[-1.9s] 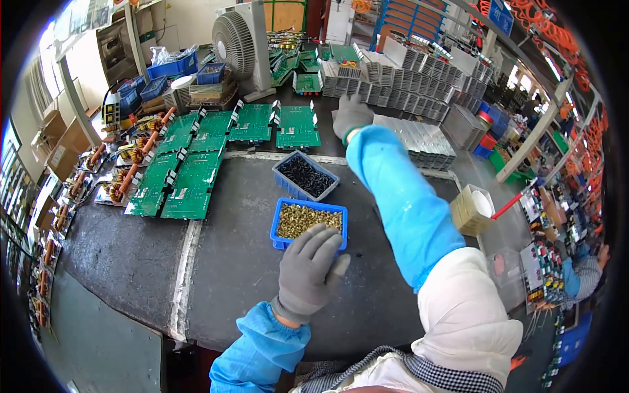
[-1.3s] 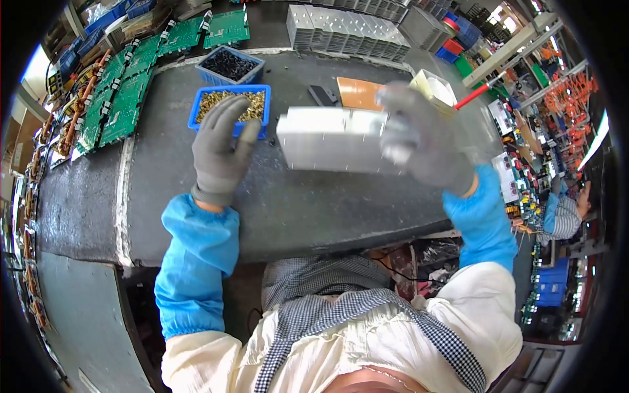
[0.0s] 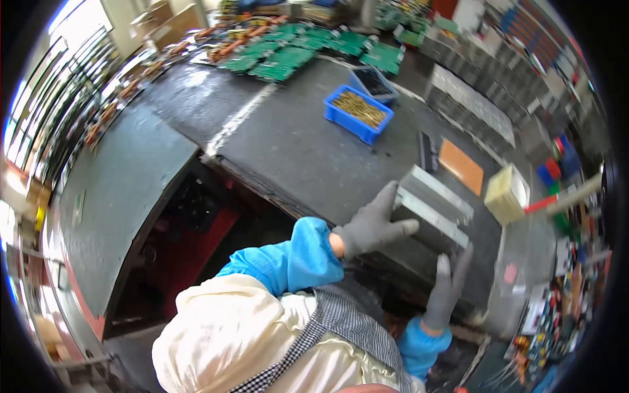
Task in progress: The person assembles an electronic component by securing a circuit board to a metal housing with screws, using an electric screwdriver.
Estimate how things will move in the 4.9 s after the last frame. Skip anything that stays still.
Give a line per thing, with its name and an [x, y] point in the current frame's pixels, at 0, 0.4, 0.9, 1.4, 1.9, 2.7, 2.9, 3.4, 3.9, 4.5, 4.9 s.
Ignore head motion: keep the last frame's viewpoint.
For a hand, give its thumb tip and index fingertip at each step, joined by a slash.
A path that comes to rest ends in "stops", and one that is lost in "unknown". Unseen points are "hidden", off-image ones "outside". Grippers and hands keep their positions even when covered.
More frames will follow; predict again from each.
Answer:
circuit board with coils and wires: [93, 135] [93, 135] [93, 135] [93, 135] [93, 135] [90, 139] [94, 137] [95, 175] [103, 231] [108, 266] [97, 253]
circuit board with coils and wires: [108, 113] [108, 113] [108, 113] [108, 113] [108, 113] [108, 113] [107, 116] [111, 129] [125, 178] [123, 229] [111, 215]
left hand: [411, 227]/[392, 183] [301, 176]/[290, 152] [308, 173]/[304, 161] [307, 185]/[304, 171] [192, 140]/[193, 134] [98, 142]/[99, 142] [102, 142]/[103, 142] [104, 182]/[104, 182] [113, 244]/[111, 241] [118, 284]/[112, 275] [87, 169]/[84, 160]
right hand: [446, 261]/[468, 243] [407, 267]/[420, 252] [396, 252]/[400, 241] [414, 268]/[407, 253] [217, 105]/[212, 104] [115, 121]/[110, 113] [118, 119]/[116, 118] [123, 134]/[122, 133] [139, 191]/[134, 191] [132, 250]/[131, 247] [118, 132]/[117, 129]

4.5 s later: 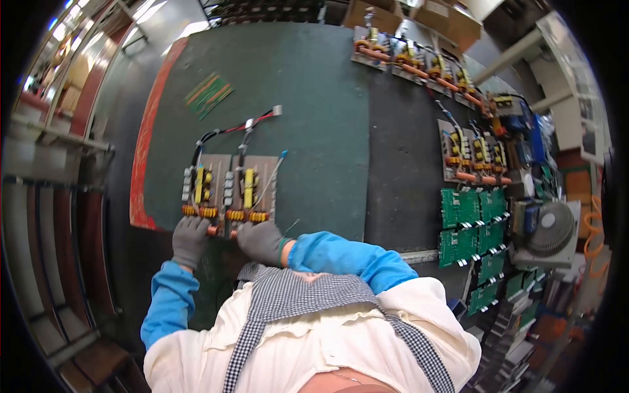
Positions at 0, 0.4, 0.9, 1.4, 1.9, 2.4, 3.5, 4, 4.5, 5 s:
circuit board with coils and wires: [455, 152] [455, 152] [455, 152] [455, 152] [455, 152] [455, 152] [455, 152] [459, 157] [445, 155] [484, 148]
circuit board with coils and wires: [203, 192] [218, 181] stops
circuit board with coils and wires: [371, 47] [371, 47] [376, 44] [365, 74] [343, 160] [326, 198] [325, 197] [341, 209] [358, 223] [375, 237]
circuit board with coils and wires: [409, 61] [409, 61] [411, 61] [404, 74] [404, 164] [387, 218] [376, 211] [378, 227] stops
left hand: [206, 231]/[207, 223] [273, 131]/[279, 112] [379, 60]/[378, 57] [373, 101]/[370, 99] [355, 204]/[353, 200] [327, 245]/[331, 235] [321, 245]/[320, 231] [465, 145]/[473, 145] [447, 140]/[453, 141] [484, 141]/[501, 152]
right hand: [249, 239]/[249, 233] [340, 138]/[343, 132] [414, 84]/[416, 69] [409, 92]/[408, 90] [405, 198]/[402, 190] [384, 257]/[382, 248] [358, 261]/[358, 252] [384, 301]/[389, 298] [374, 300]/[381, 297] [386, 299]/[391, 297]

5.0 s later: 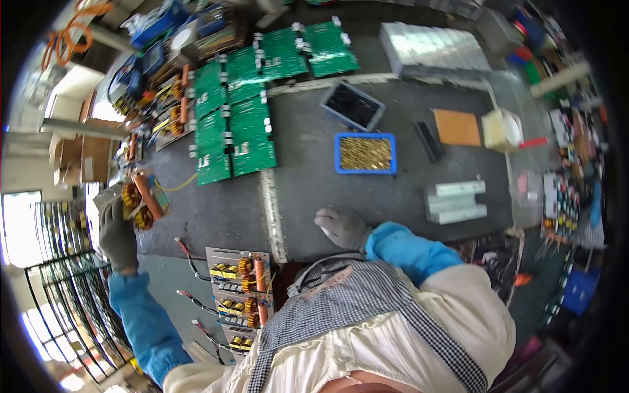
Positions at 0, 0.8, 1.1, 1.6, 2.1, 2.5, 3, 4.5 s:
circuit board with coils and wires: [135, 201] [352, 212] [339, 215] [343, 210] [344, 206] [339, 217] [333, 219] [369, 190]
red plastic stool: hidden [431, 292] [431, 292] [431, 292] [409, 285] [413, 266] hidden hidden
left hand: [127, 219]/[122, 199] [346, 219]/[345, 209] [333, 220]/[335, 212] [335, 215]/[340, 204] [336, 217]/[340, 203] [330, 224]/[337, 211] [323, 226]/[331, 211] [363, 196]/[367, 181]
right hand: [324, 227]/[320, 223] [487, 238]/[489, 233] [484, 208]/[487, 205] [482, 228]/[486, 225] [425, 287]/[427, 284] [416, 256]/[419, 254] [416, 236]/[418, 233] [444, 267]/[437, 249]

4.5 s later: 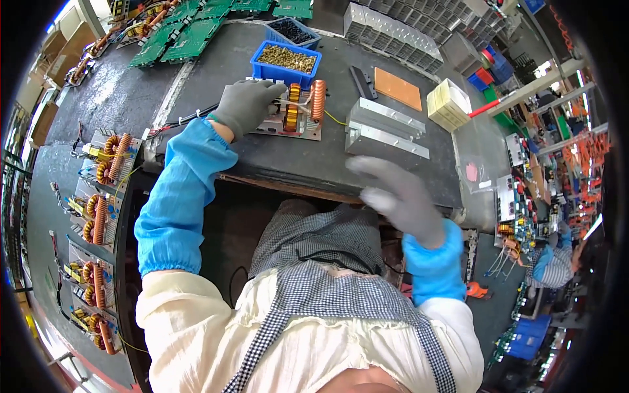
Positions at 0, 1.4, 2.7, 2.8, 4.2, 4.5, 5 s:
circuit board with coils and wires: [283, 110] [271, 123] [261, 121] [266, 119] [262, 120] [269, 122] [257, 135]
left hand: [273, 104]/[282, 87] [283, 166]/[285, 154] [296, 176]/[292, 152] [297, 173]/[296, 151] [241, 111]/[238, 93] [235, 115]/[230, 116] [239, 131]/[234, 131]
right hand: [368, 198]/[358, 164] [308, 158]/[309, 131] [291, 146]/[312, 109] [292, 147]/[312, 108] [319, 106]/[317, 94] [332, 66]/[330, 61] [250, 114]/[253, 110]

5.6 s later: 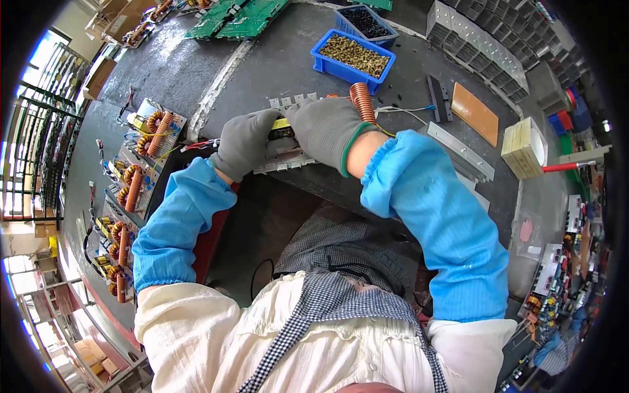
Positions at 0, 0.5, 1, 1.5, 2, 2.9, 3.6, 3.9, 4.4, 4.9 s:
circuit board with coils and wires: [305, 133] [302, 132] [315, 133] [320, 130] [315, 121] [514, 150] [485, 171] [474, 170] [472, 182] [469, 183]
left hand: [290, 145]/[278, 114] [275, 149]/[280, 117] [292, 135]/[297, 110] [301, 134]/[297, 111] [300, 131]/[288, 110] [467, 10]/[489, 50] [470, 144]/[447, 162] [439, 142]/[425, 130] [415, 187]/[442, 159] [413, 178]/[449, 165]
right hand: [302, 128]/[302, 118] [303, 130]/[303, 124] [340, 120]/[328, 95] [353, 130]/[339, 104] [380, 119]/[351, 73] [581, 243]/[571, 213] [536, 204]/[515, 199] [527, 206]/[506, 204] [522, 225]/[502, 199] [513, 242]/[505, 202]

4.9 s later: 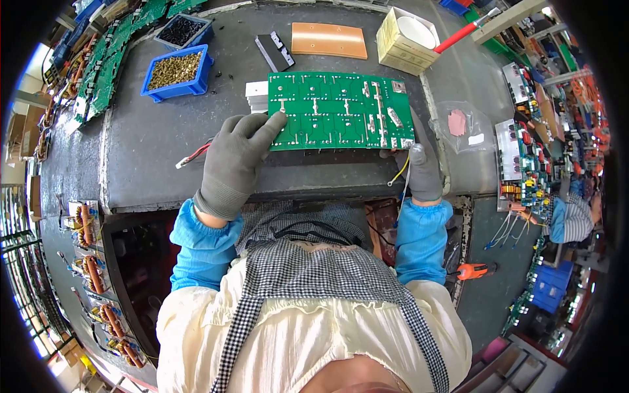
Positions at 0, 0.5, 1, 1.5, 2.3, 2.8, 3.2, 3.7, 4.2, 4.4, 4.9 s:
left hand: [260, 146]/[284, 113] [258, 145]/[286, 109] [258, 147]/[286, 110] [257, 147]/[285, 110] [261, 146]/[283, 108] [198, 79]/[192, 54] [191, 72]/[191, 61] [153, 51]/[161, 47] [215, 44]/[235, 39] [284, 84]/[297, 79] [302, 100]/[308, 101]
right hand: [422, 147]/[401, 108] [423, 141]/[401, 107] [421, 139]/[400, 108] [421, 140]/[400, 107] [292, 195]/[289, 155] [289, 182]/[285, 153] [287, 181]/[284, 151] [288, 182]/[287, 152] [285, 184]/[283, 150] [274, 184]/[275, 148] [492, 250]/[506, 242]

